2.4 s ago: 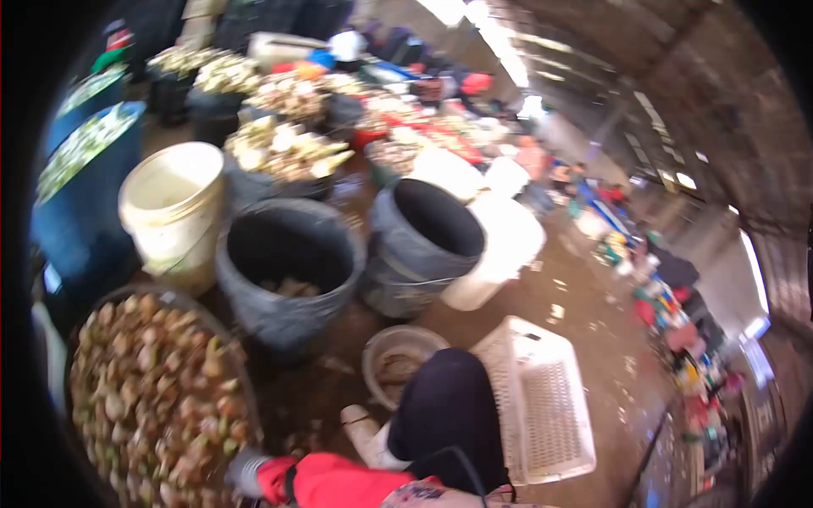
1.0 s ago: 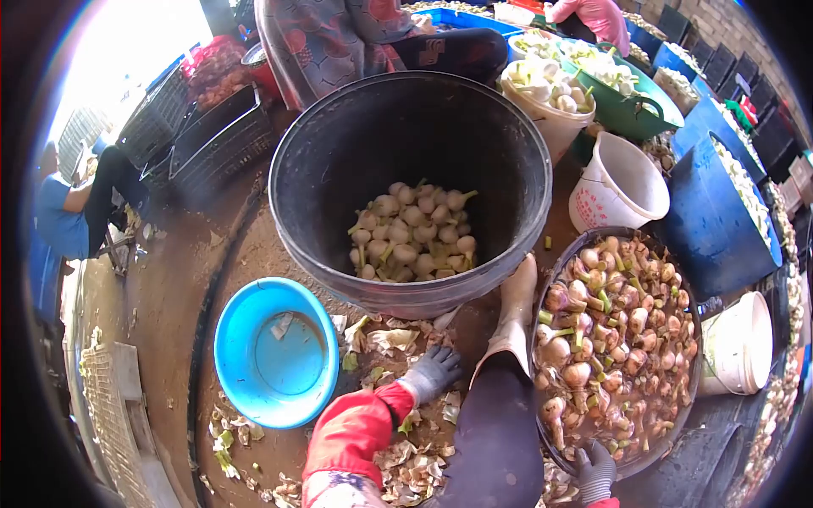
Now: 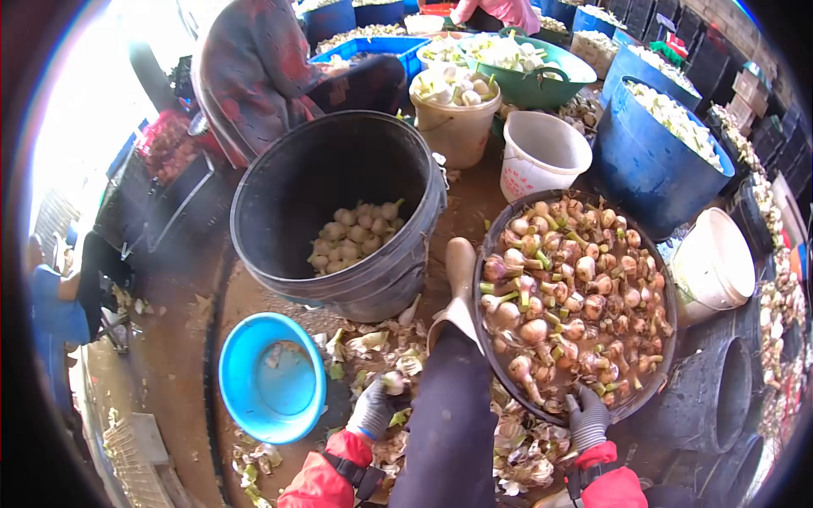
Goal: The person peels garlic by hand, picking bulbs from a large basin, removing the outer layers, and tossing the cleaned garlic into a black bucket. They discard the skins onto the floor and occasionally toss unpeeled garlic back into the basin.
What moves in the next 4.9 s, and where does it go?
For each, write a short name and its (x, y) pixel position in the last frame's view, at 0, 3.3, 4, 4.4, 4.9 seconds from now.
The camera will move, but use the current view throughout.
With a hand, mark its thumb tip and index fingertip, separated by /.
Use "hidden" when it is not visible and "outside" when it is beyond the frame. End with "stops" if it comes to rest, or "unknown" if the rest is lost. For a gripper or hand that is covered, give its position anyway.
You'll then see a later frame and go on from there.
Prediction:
garlic bulb with long stem: (394, 382) hidden (570, 466) (554, 458) (601, 385)

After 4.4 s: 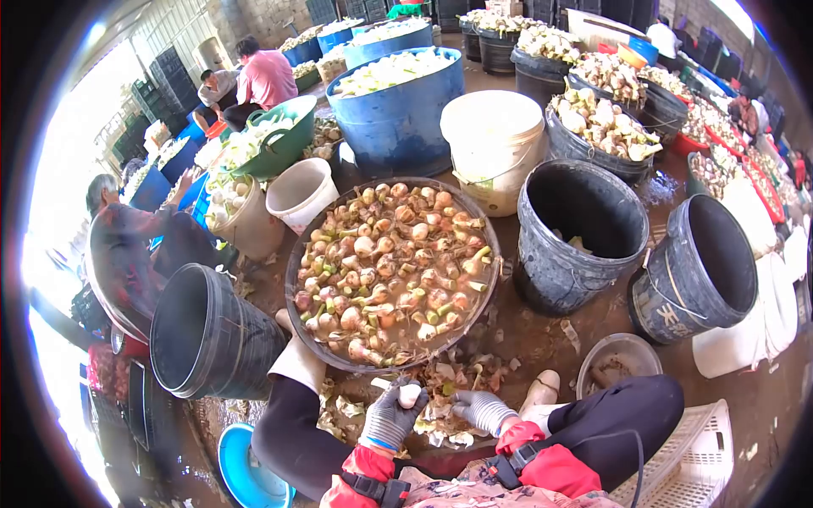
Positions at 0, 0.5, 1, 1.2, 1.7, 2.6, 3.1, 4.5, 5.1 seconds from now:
garlic bulb with long stem: (408, 395) (349, 322) (405, 280) (545, 209) hidden hidden hidden hidden hidden
garlic bulb with green stem: hidden hidden hidden hidden hidden (443, 399) (439, 388) (439, 372) (432, 405)
left hand: (388, 383)/(403, 379) (331, 309)/(346, 314) (394, 269)/(400, 267) (498, 210)/(506, 212) (471, 306)/(454, 306) (448, 409)/(440, 376) (432, 396)/(429, 378) (437, 385)/(419, 368) (425, 400)/(427, 389)
right hand: (454, 407)/(456, 399) (454, 394)/(454, 394) (454, 404)/(434, 397) (450, 395)/(440, 390) (457, 371)/(457, 380) (452, 386)/(446, 371) (454, 380)/(451, 365) (446, 387)/(443, 381) (454, 389)/(453, 384)

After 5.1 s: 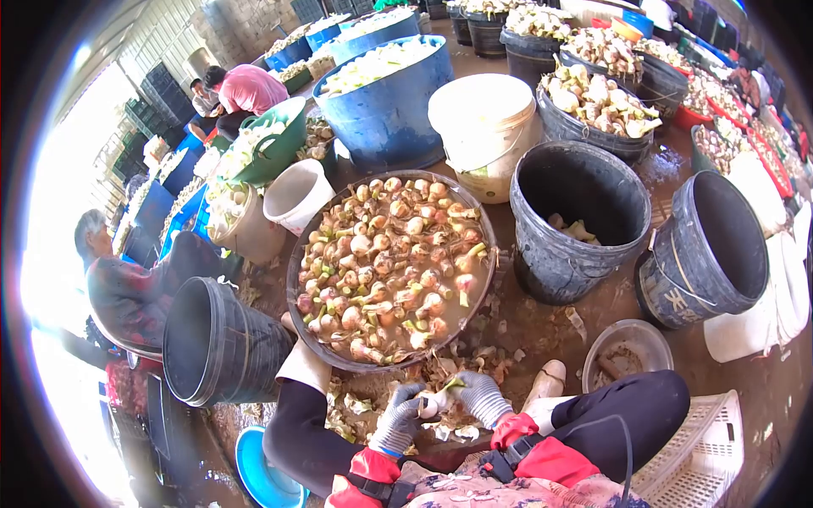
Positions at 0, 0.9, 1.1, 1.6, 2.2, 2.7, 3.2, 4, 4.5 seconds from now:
garlic bulb with green stem: (429, 404) (425, 397) (402, 388) (547, 212) hidden hidden hidden hidden hidden
pinkish garlic bulb: hidden hidden hidden hidden hidden (429, 378) (445, 384) (414, 391) (410, 391)
left hand: (419, 400)/(424, 387) (402, 396)/(406, 392) (383, 393)/(390, 391) (490, 245)/(498, 240) (430, 338)/(418, 322) (438, 386)/(424, 366) (450, 397)/(441, 380) (398, 370)/(409, 365) (420, 383)/(412, 380)
right hand: (452, 387)/(452, 381) (462, 364)/(457, 353) (511, 334)/(509, 324) (446, 393)/(440, 382) (440, 381)/(440, 374) (440, 371)/(441, 355) (449, 376)/(451, 358) (426, 399)/(429, 395) (426, 407)/(424, 398)

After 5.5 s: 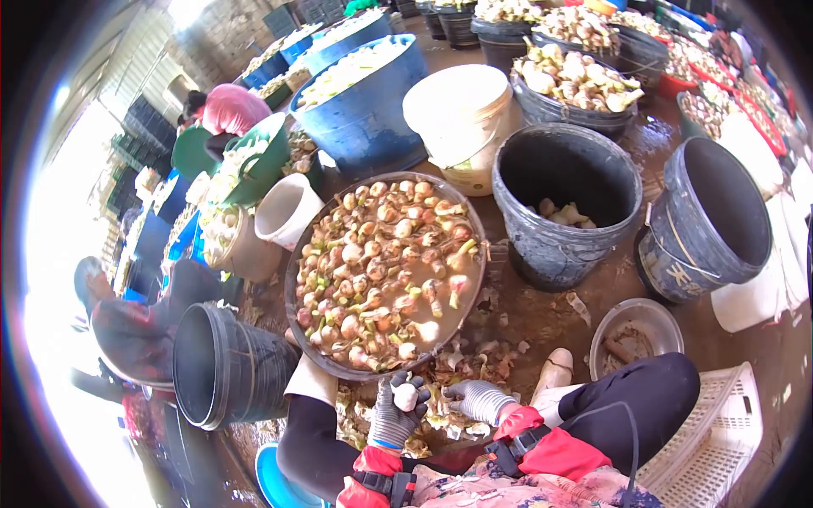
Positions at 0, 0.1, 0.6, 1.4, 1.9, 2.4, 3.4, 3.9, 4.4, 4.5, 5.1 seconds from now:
pinkish garlic bulb: (405, 396) (403, 389) (533, 184) hidden hidden hidden hidden hidden hidden hidden hidden
pale garlic bulb: (428, 330) (428, 330) (428, 346) (426, 376) (422, 381) (417, 386) (408, 396) (386, 405) (408, 397) (404, 396) (431, 244)
left hand: (379, 381)/(401, 375) (383, 371)/(407, 367) (432, 248)/(457, 247) (420, 378)/(416, 361) (447, 411)/(439, 378) (392, 380)/(405, 369) (386, 384)/(394, 381) (355, 389)/(387, 384) (386, 390)/(407, 387) (378, 391)/(406, 386) (443, 246)/(431, 238)
right hand: (449, 401)/(447, 391) (450, 394)/(450, 383) (452, 381)/(450, 372) (448, 367)/(446, 355) (439, 385)/(437, 370) (437, 383)/(430, 370) (445, 388)/(442, 384) (440, 399)/(443, 377) (479, 344)/(474, 332) (478, 350)/(470, 345) (447, 385)/(450, 382)

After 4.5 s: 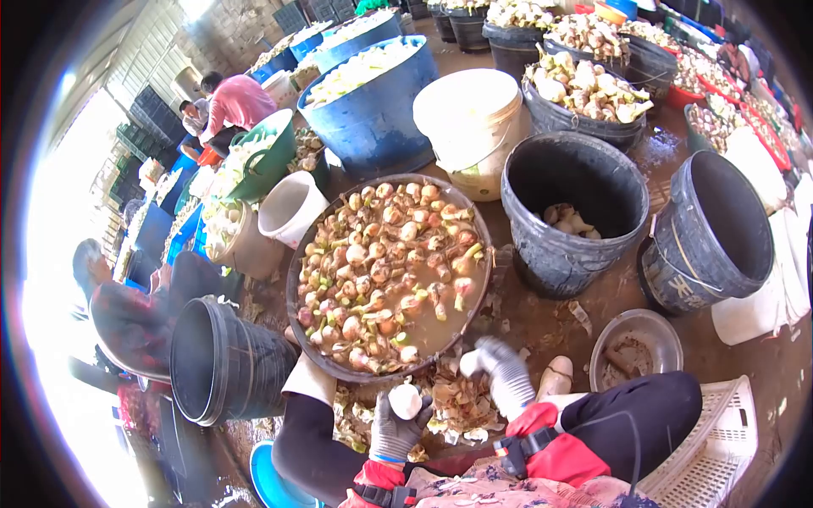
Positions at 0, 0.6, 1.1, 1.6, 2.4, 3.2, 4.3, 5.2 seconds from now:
pale garlic bulb: (405, 400) (439, 249) hidden hidden hidden hidden hidden hidden
garlic bulb with thick stem: hidden hidden hidden (443, 365) (433, 404) (428, 391) (412, 377) (385, 395)
left hand: (379, 395)/(407, 390) (450, 251)/(438, 242) (435, 312)/(452, 302) (440, 365)/(434, 347) (439, 411)/(417, 376) (420, 405)/(426, 378) (416, 378)/(400, 366) (356, 386)/(388, 382)
right hand: (481, 356)/(473, 351) (448, 390)/(451, 386) (452, 375)/(452, 374) (452, 356)/(448, 346) (442, 386)/(436, 372) (448, 377)/(443, 361) (432, 392)/(430, 381) (442, 414)/(441, 400)

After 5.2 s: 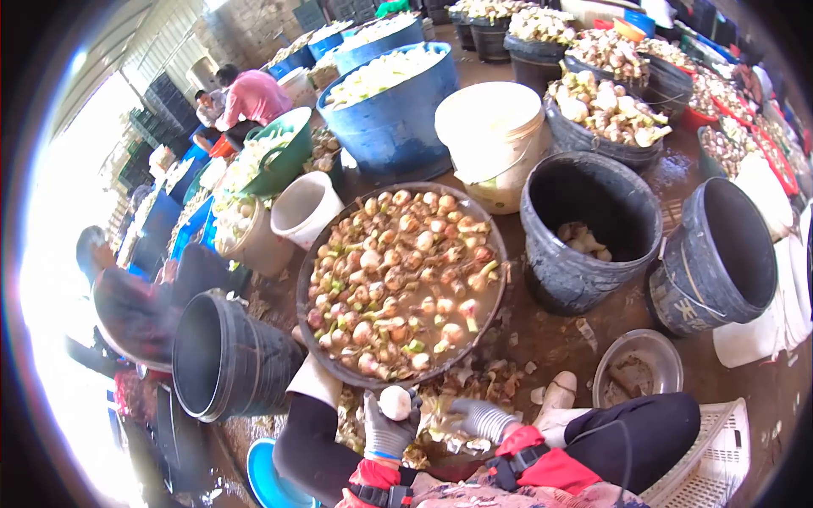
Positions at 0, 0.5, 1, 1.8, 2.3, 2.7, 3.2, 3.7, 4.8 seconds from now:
garlic bulb with green stem: (479, 281) (479, 281) (481, 292) (449, 404) (445, 402) (437, 390) (424, 394) (431, 418) (514, 255)
left hand: (367, 393)/(399, 390) (448, 176)/(455, 179) (484, 278)/(478, 275) (460, 417)/(441, 387) (432, 400)/(438, 380) (419, 378)/(432, 372) (428, 388)/(418, 381) (421, 410)/(431, 399) (462, 284)/(480, 274)
right hand: (450, 423)/(449, 410) (450, 403)/(447, 396) (458, 380)/(456, 379) (456, 390)/(455, 378) (457, 386)/(450, 384) (461, 380)/(455, 376) (445, 397)/(442, 387) (490, 370)/(487, 367) (446, 412)/(443, 408)

